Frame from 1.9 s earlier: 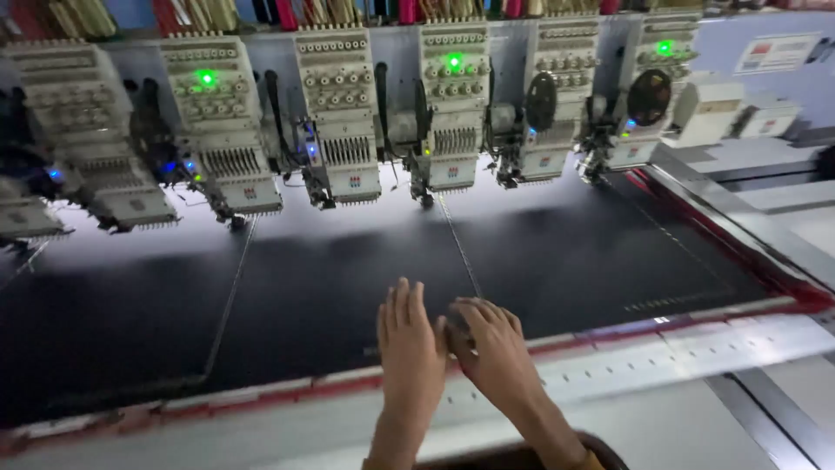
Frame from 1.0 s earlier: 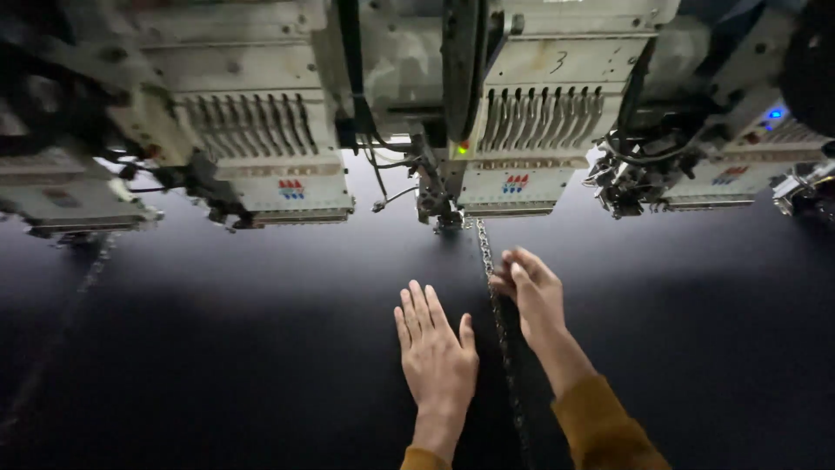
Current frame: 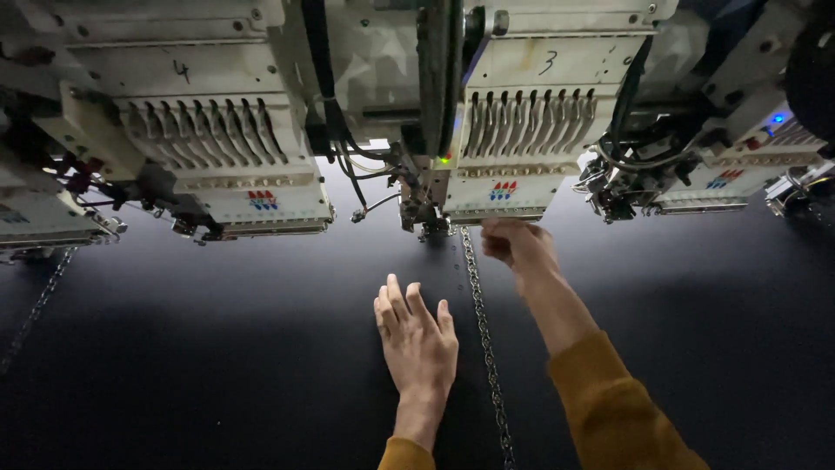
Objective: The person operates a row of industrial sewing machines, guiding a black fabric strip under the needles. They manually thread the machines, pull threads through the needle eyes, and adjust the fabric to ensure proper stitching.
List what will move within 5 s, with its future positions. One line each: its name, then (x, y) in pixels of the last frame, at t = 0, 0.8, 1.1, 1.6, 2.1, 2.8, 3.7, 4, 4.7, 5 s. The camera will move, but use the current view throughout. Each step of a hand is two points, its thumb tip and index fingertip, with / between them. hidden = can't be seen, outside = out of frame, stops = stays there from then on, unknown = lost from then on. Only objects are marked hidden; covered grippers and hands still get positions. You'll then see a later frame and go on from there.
short gold sequin strip: hidden hidden hidden hidden hidden outside (799, 217) (819, 221) (817, 220) (809, 222)
left hand: (442, 305)/(417, 288) (402, 364)/(376, 325) (437, 403)/(401, 354) (643, 450)/(603, 385) (777, 350)/(758, 314) (794, 199)/(782, 208) (754, 217)/(747, 220) (779, 227)/(747, 216) (787, 220)/(765, 231) (744, 218)/(733, 223)
right hand: (489, 227)/(485, 225) (415, 370)/(420, 331) (447, 422)/(462, 376) (662, 454)/(677, 409) (817, 351)/(832, 323) (823, 290)/outside (811, 273)/(823, 257) (810, 287)/(822, 266) (779, 302)/(797, 274) (775, 266)/(801, 246)

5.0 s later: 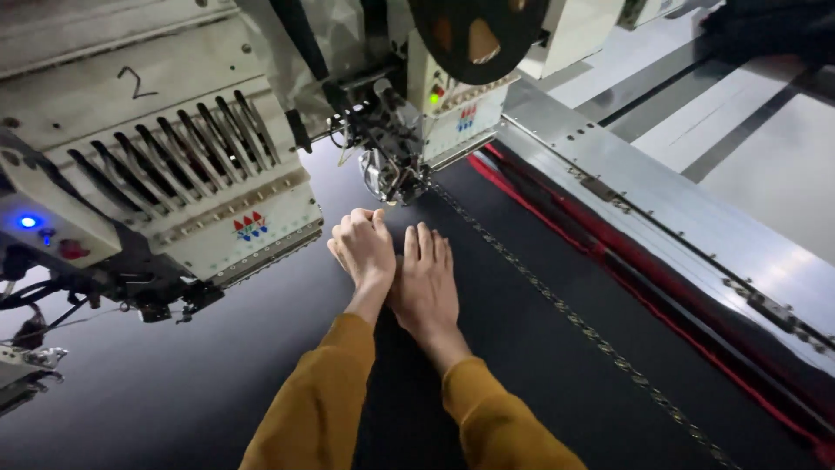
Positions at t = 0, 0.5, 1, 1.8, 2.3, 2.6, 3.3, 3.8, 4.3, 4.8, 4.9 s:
left hand: (378, 214)/(374, 222) (394, 234)/(365, 215) (326, 427)/(322, 382) outside outside outside outside outside unknown
right hand: (398, 264)/(413, 231) (397, 267)/(410, 238) (337, 418)/(346, 364) outside outside outside outside outside unknown

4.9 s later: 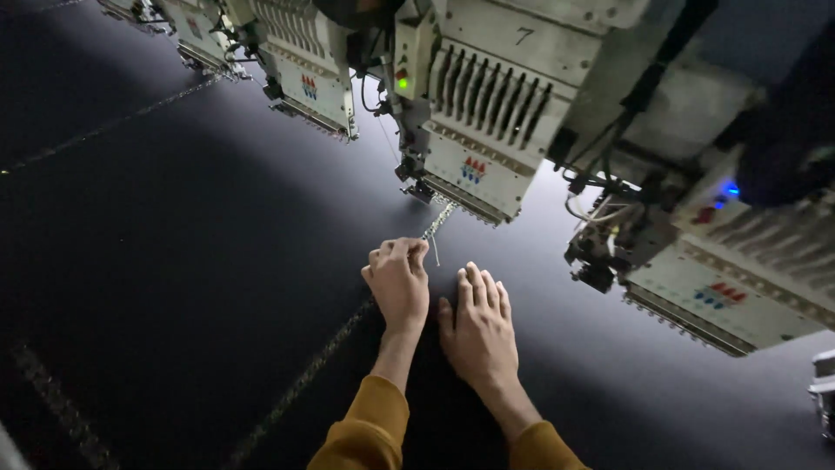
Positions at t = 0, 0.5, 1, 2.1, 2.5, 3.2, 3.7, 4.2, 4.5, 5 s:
loose white thread piece: (436, 252) (449, 258) (451, 258) (416, 261) (431, 256) (428, 243) (413, 231) (409, 227) (391, 228) (414, 282)
left hand: (420, 248)/(425, 247) (414, 248)/(417, 246) (437, 256)/(437, 244) (401, 239)/(414, 238) (406, 235)/(416, 230) (408, 237)/(422, 238) (444, 230)/(457, 233) (438, 226)/(452, 234) (415, 244)/(424, 246) (462, 326)/(472, 339)
right hand: (443, 304)/(463, 273) (453, 279)/(454, 271) (479, 261)/(471, 259) (483, 234)/(499, 229) (476, 214)/(478, 216) (442, 273)/(435, 274) (471, 185)/(464, 191) (471, 188)/(469, 189) (463, 250)/(458, 233) (496, 424)/(526, 371)

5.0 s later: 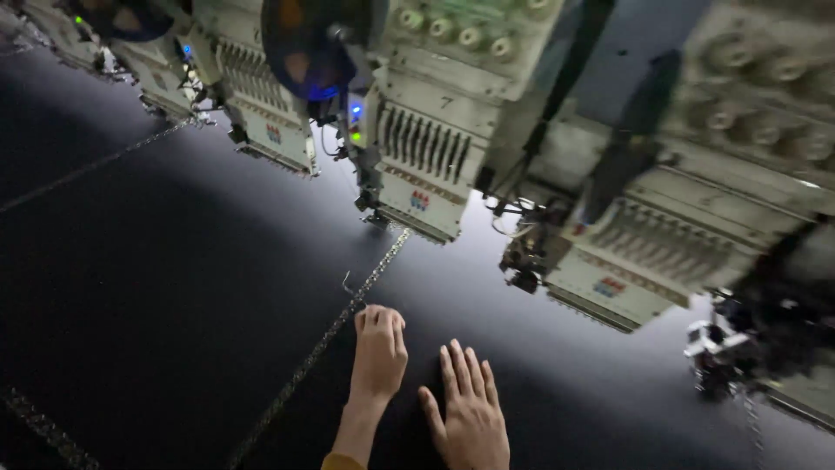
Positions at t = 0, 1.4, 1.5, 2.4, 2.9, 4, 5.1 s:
loose white thread piece: (347, 285) (394, 329) (404, 333) (439, 284) (438, 288) (453, 280) (457, 282)
left hand: (392, 319)/(402, 329) (417, 360)/(426, 362) (427, 348)/(433, 351) (487, 271)/(483, 273) (486, 274)/(472, 272) (513, 289)/(505, 285) (513, 291)/(506, 288)
right hand: (423, 392)/(443, 349) (487, 392)/(518, 362) (487, 387)/(521, 357) (489, 349)/(521, 328) (489, 347)/(521, 325) (497, 346)/(521, 323) (489, 352)/(520, 320)

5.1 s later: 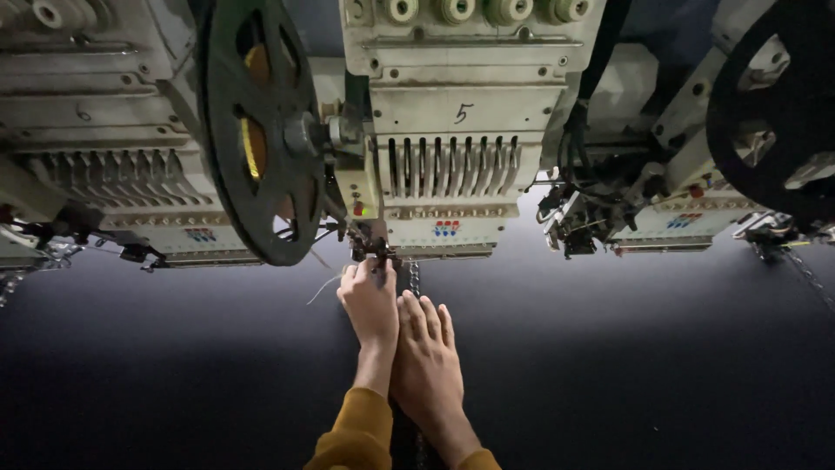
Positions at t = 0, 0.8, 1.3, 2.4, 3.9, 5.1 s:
loose white thread piece: (322, 287) (325, 289) (323, 301) (347, 373) (364, 335) (392, 380)
left hand: (387, 263)/(380, 263) (387, 265)/(378, 261) (382, 305)/(381, 307) (401, 405)/(389, 378) (413, 332)/(405, 320) (452, 398)/(443, 370)
right hand: (386, 350)/(401, 299) (384, 350)/(401, 301) (395, 365)/(406, 324) (416, 426)/(428, 377) (429, 346)/(429, 314) (474, 422)/(472, 382)

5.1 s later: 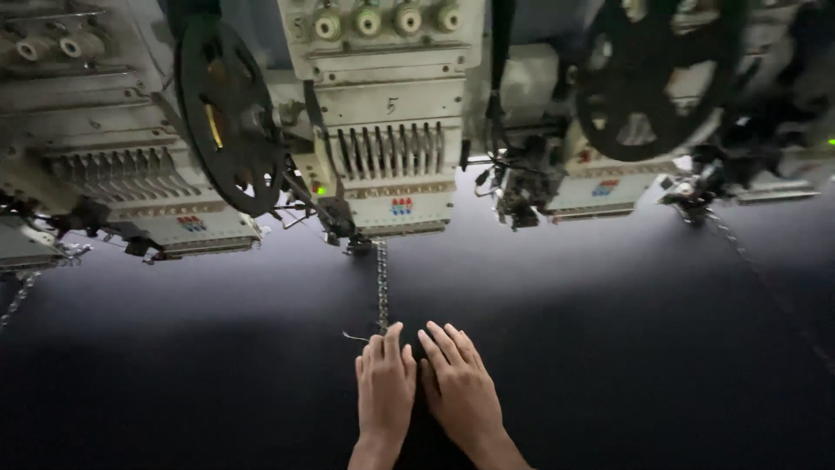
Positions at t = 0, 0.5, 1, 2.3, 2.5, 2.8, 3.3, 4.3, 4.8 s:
loose white thread piece: (355, 337) (472, 369) (458, 359) hidden hidden hidden (300, 255) (408, 374) (436, 376)
left hand: (408, 349)/(400, 327) (525, 403)/(523, 372) (492, 388)/(482, 362) (317, 233)/(291, 226) (307, 214)/(300, 205) (295, 232)/(291, 228) (283, 249)/(277, 244) (454, 375)/(439, 358) (497, 393)/(473, 370)
right hand: (423, 363)/(421, 332) (589, 395)/(593, 370) (507, 375)/(512, 335) (426, 339)/(419, 305) (424, 337)/(419, 304) (422, 334)/(419, 299) (425, 331)/(422, 297) (473, 371)/(470, 333) (524, 401)/(525, 358)

